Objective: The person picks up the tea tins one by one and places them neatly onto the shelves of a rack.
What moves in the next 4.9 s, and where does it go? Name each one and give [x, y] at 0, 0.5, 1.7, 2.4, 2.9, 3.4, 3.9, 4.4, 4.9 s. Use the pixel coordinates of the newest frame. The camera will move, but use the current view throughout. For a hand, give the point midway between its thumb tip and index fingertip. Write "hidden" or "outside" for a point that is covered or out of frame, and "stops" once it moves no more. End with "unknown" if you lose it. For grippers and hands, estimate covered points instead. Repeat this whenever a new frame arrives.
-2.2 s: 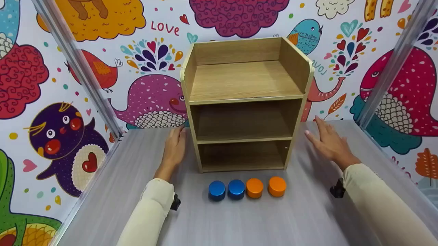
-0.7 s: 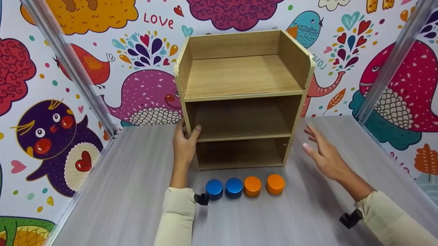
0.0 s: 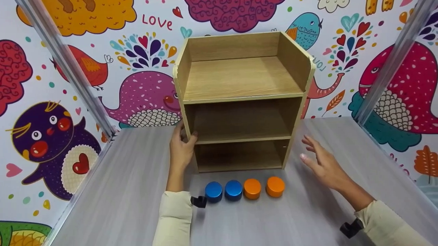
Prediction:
right hand: [302, 148] [293, 160] [275, 184] [273, 188] [272, 191] [272, 190] [272, 191] [273, 189] [274, 183]

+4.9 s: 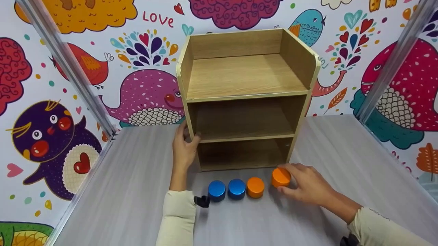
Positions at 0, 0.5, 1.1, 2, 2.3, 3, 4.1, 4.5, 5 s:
orange tea tin: [281, 178] [283, 175] [285, 172] [284, 162] [285, 159] [289, 150] [298, 126] [299, 118] [297, 108]
right hand: [278, 182] [278, 179] [281, 175] [280, 166] [281, 163] [285, 153] [293, 129] [293, 121] [292, 111]

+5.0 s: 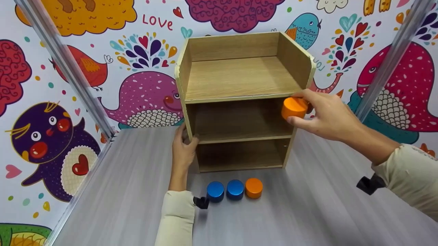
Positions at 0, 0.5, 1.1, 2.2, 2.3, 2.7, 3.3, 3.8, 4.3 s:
orange tea tin: [294, 109] [293, 100] [291, 93] [288, 83] [288, 83] [286, 83] stops
right hand: [289, 112] [288, 102] [286, 95] [286, 85] [285, 84] [283, 84] stops

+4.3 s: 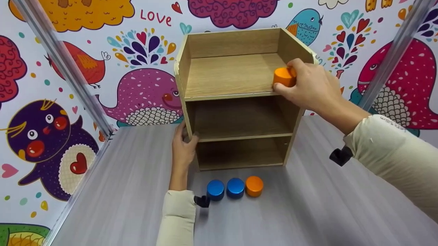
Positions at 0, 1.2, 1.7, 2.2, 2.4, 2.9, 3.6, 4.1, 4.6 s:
right hand: [281, 79] [300, 83] [296, 106] [282, 139] [279, 147] [267, 166] [256, 182] [252, 189] [250, 191]

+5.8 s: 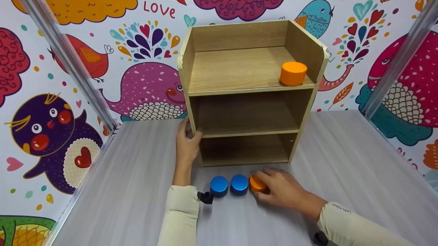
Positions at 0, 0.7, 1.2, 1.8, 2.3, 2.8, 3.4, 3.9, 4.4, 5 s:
orange tea tin: [259, 183] [259, 183] [263, 180] [268, 172] [267, 171] [264, 165] [263, 157] [266, 140] [268, 120] [266, 100]
right hand: [253, 188] [254, 188] [258, 185] [262, 174] [261, 174] [258, 168] [256, 160] [259, 142] [261, 122] [259, 101]

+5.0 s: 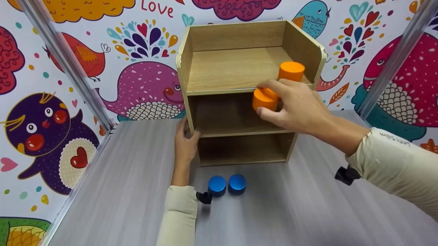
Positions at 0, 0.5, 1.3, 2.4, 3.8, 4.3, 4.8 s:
orange tea tin: [265, 100] [266, 89] [261, 82] [259, 77] stops
right hand: [257, 101] [258, 90] [254, 81] [255, 77] [256, 75] [258, 71] [266, 70]

